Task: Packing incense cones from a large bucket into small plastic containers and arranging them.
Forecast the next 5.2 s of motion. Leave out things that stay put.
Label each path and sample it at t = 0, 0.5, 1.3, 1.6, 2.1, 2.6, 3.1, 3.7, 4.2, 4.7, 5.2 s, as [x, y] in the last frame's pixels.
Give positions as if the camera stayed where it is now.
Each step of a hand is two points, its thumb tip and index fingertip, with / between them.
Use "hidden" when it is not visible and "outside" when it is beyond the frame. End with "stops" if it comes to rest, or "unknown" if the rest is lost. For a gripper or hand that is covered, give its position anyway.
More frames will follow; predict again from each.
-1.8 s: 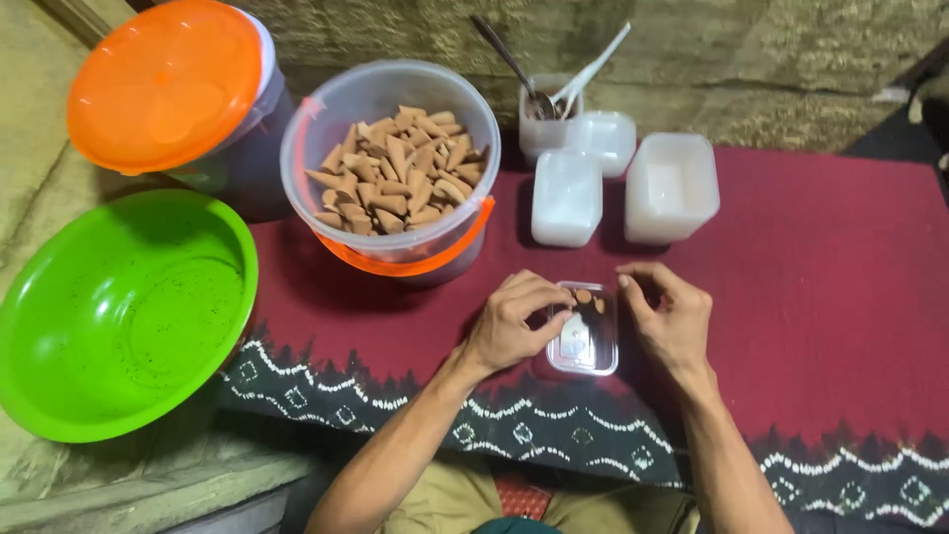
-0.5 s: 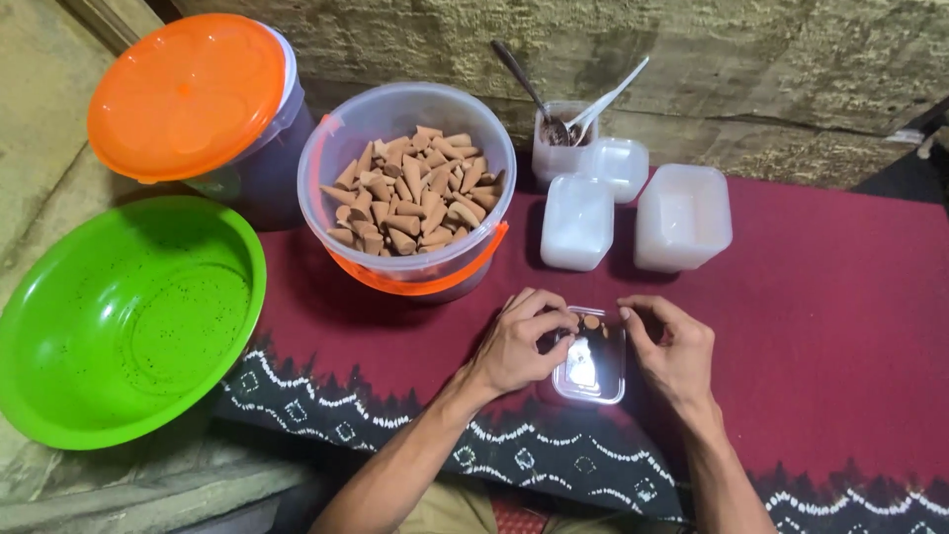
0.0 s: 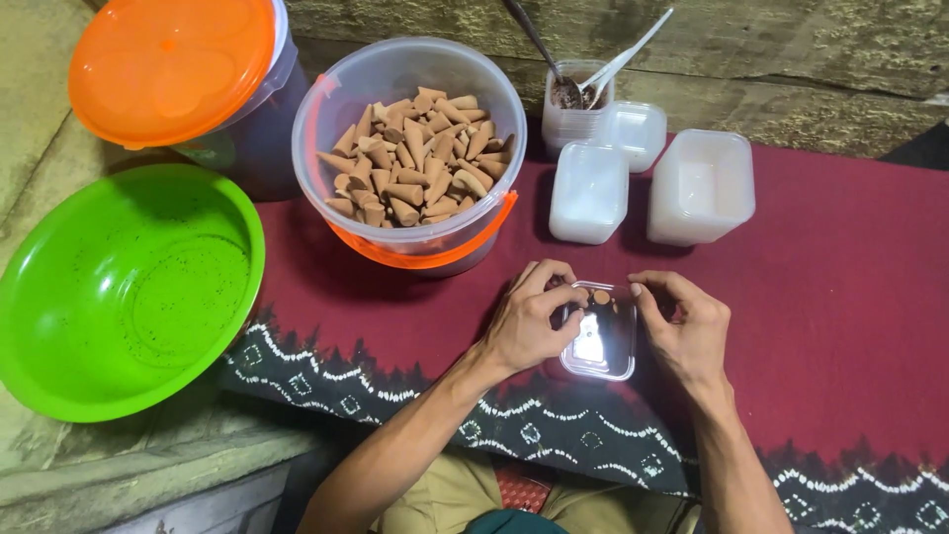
left hand: [577, 313]/[579, 306] [575, 312]/[577, 305] [575, 313]/[578, 307] [576, 314]/[580, 307] [575, 314]/[577, 308] [575, 313]/[576, 308] [576, 312]/[578, 307] [576, 308]/[583, 302] [579, 311]/[583, 303] [579, 306]/[578, 289] [374, 157]/[365, 129]
right hand: [636, 287]/[632, 281] [632, 288]/[628, 281] [632, 288]/[629, 282] [632, 288]/[627, 282] [632, 290]/[627, 282] [629, 289]/[626, 283] [629, 290]/[625, 284] [632, 289]/[627, 284] [634, 291]/[631, 285] [630, 281]/[629, 274] [509, 165]/[508, 160]

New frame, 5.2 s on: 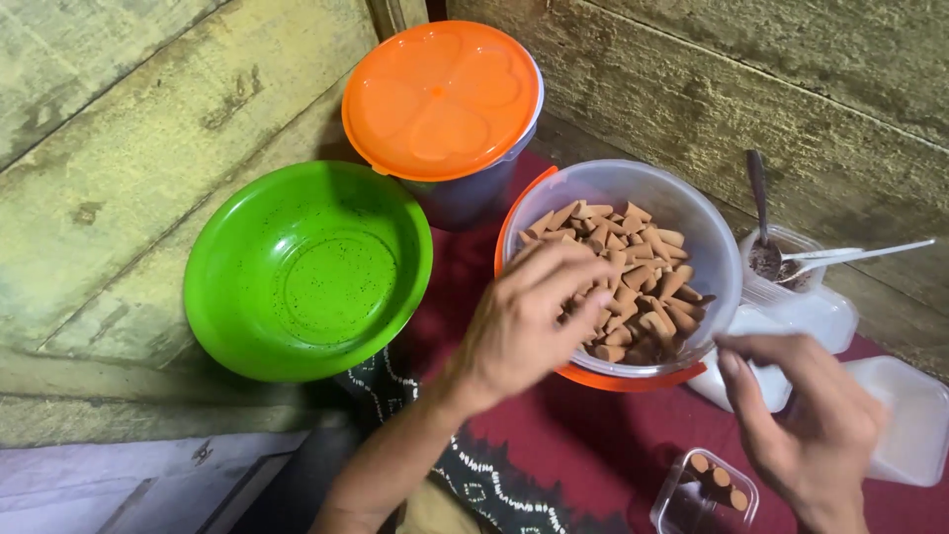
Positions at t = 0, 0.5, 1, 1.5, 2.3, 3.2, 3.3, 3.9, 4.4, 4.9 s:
brown incense cone: hidden hidden hidden hidden hidden [641, 258] [649, 258] [646, 266] [655, 273] [702, 368]
left hand: [605, 294]/[610, 268] [579, 262]/[594, 248] [584, 275]/[601, 254] [592, 280]/[604, 259] [600, 269]/[611, 253] [616, 258]/[623, 252] [626, 263]/[633, 252] [629, 257]/[637, 244] [628, 268]/[637, 254] [679, 374]/[690, 353]
right hand: [728, 352]/[726, 344] [625, 279]/[621, 238] [617, 289]/[620, 265] [624, 290]/[627, 257] [645, 261]/[641, 227] [638, 275]/[650, 243] [641, 272]/[656, 240] [638, 284]/[649, 252] [657, 289]/[661, 255] [698, 376]/[706, 340]

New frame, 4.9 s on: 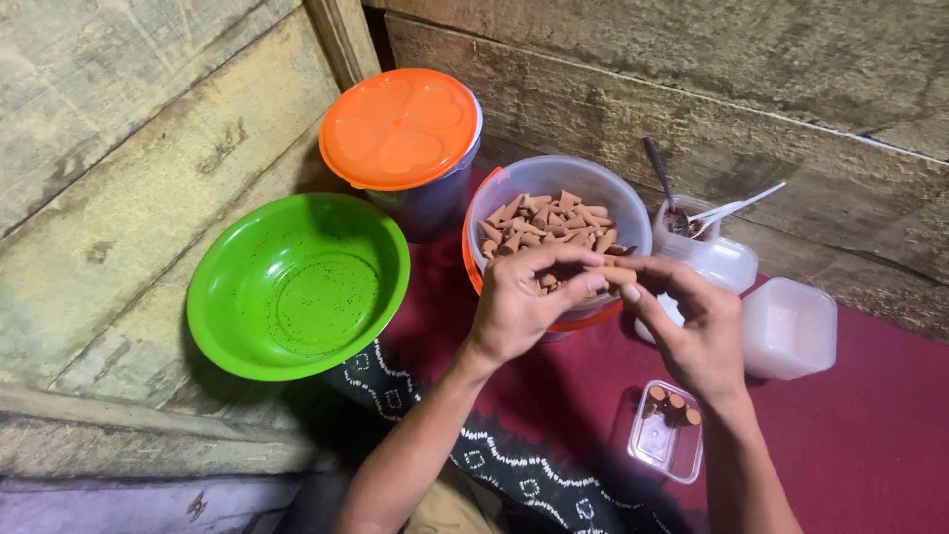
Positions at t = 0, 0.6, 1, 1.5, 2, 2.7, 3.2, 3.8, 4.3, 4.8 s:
brown incense cone: [617, 274] [689, 347] [699, 356] [704, 366] [697, 368] [710, 393] [704, 398] [701, 401] stops
left hand: [600, 277]/[603, 260] [674, 345]/[676, 333] [682, 357]/[687, 340] [684, 363]/[691, 352] [680, 366]/[686, 357] [693, 394]/[695, 391] [690, 393]/[694, 391] [684, 405]/[687, 397] [690, 401]/[705, 389] [700, 410]/[705, 405]
right hand: [619, 286]/[619, 259] [692, 363]/[709, 337] [704, 372]/[714, 352] [714, 383]/[720, 364] [705, 379]/[707, 366] [718, 400]/[723, 381] [713, 410]/[721, 390] [709, 411]/[717, 395] [706, 412]/[709, 397] [695, 406]/[699, 396]

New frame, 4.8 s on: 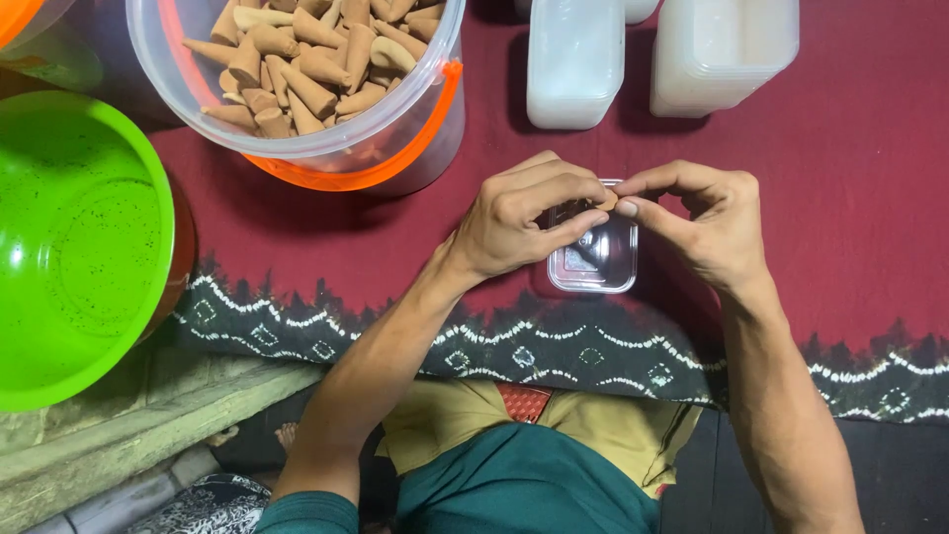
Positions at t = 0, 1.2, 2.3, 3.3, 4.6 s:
brown incense cone: [605, 200] [588, 214] [583, 221] [581, 215] [581, 214]
left hand: [610, 211]/[614, 202] [586, 222]/[600, 202] [586, 228]/[595, 211] [581, 223]/[582, 208] [578, 225]/[583, 206]
right hand: [611, 201]/[615, 186] [638, 172]/[631, 169] [640, 170]/[636, 167] [629, 178]/[629, 173] [628, 177]/[628, 175]

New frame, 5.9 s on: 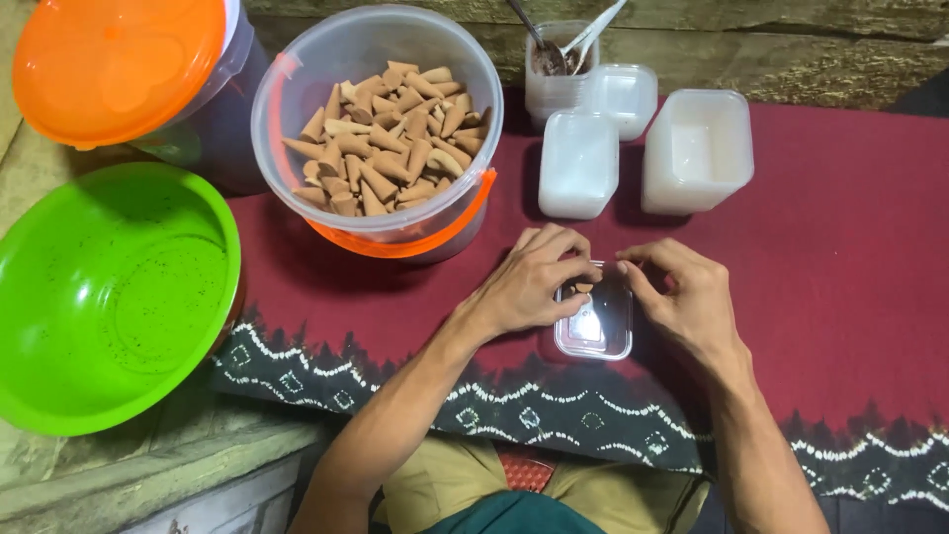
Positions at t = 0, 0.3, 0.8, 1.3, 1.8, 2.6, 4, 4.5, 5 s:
brown incense cone: hidden hidden hidden hidden hidden hidden [604, 245] [610, 265] [610, 278]
left hand: [582, 299]/[588, 280] [593, 301]/[593, 271] [565, 301]/[561, 278] [318, 110]/[319, 97] [355, 109]/[354, 111] [359, 121]/[359, 116] [580, 259]/[586, 240] [597, 274]/[600, 256] [600, 288]/[602, 270]
right hand: [619, 265]/[618, 260] [619, 264]/[616, 261] [622, 257]/[617, 250] [479, 129]/[474, 120] [396, 103]/[389, 88] [408, 124]/[410, 112] [619, 251]/[623, 230] [629, 269]/[631, 250] [631, 280]/[634, 265]

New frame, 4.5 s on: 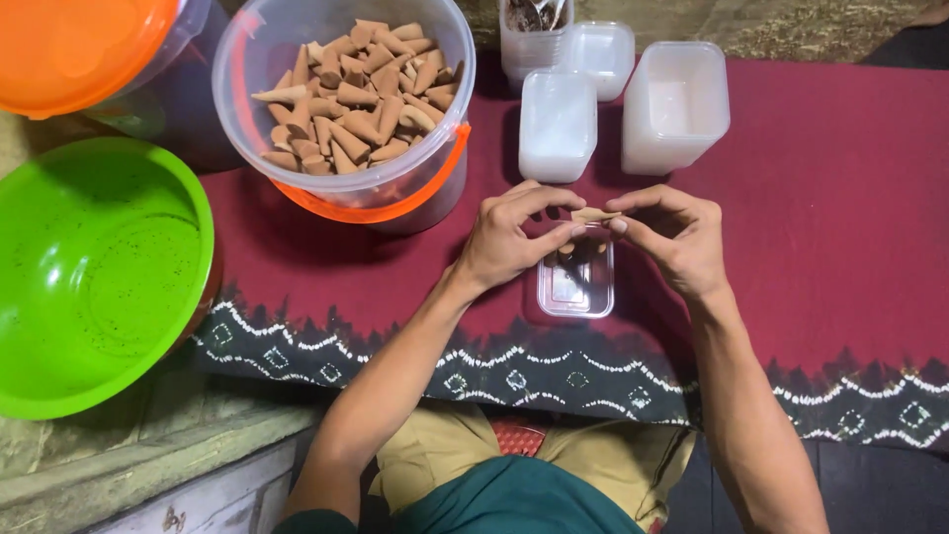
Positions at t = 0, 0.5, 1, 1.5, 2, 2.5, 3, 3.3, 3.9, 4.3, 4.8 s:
brown incense cone: [592, 217] [592, 230] [589, 232] [591, 238] [589, 242] [588, 243] [589, 245] [587, 249] [581, 249] stops
left hand: [579, 224]/[580, 206] [582, 238]/[583, 220] [583, 238]/[585, 223] [587, 248]/[588, 230] [590, 253]/[586, 239] [590, 252]/[588, 238] [576, 232]/[576, 222] [570, 229]/[570, 225] [573, 236]/[573, 231] stops
right hand: [611, 221]/[612, 201] [613, 233]/[615, 218] [614, 233]/[616, 219] [612, 235]/[614, 222] [603, 239]/[610, 226] [606, 236]/[612, 227] [606, 236]/[609, 228] [603, 241]/[606, 233] [592, 247]/[595, 248] [592, 251]/[595, 250] [587, 252]/[591, 250]

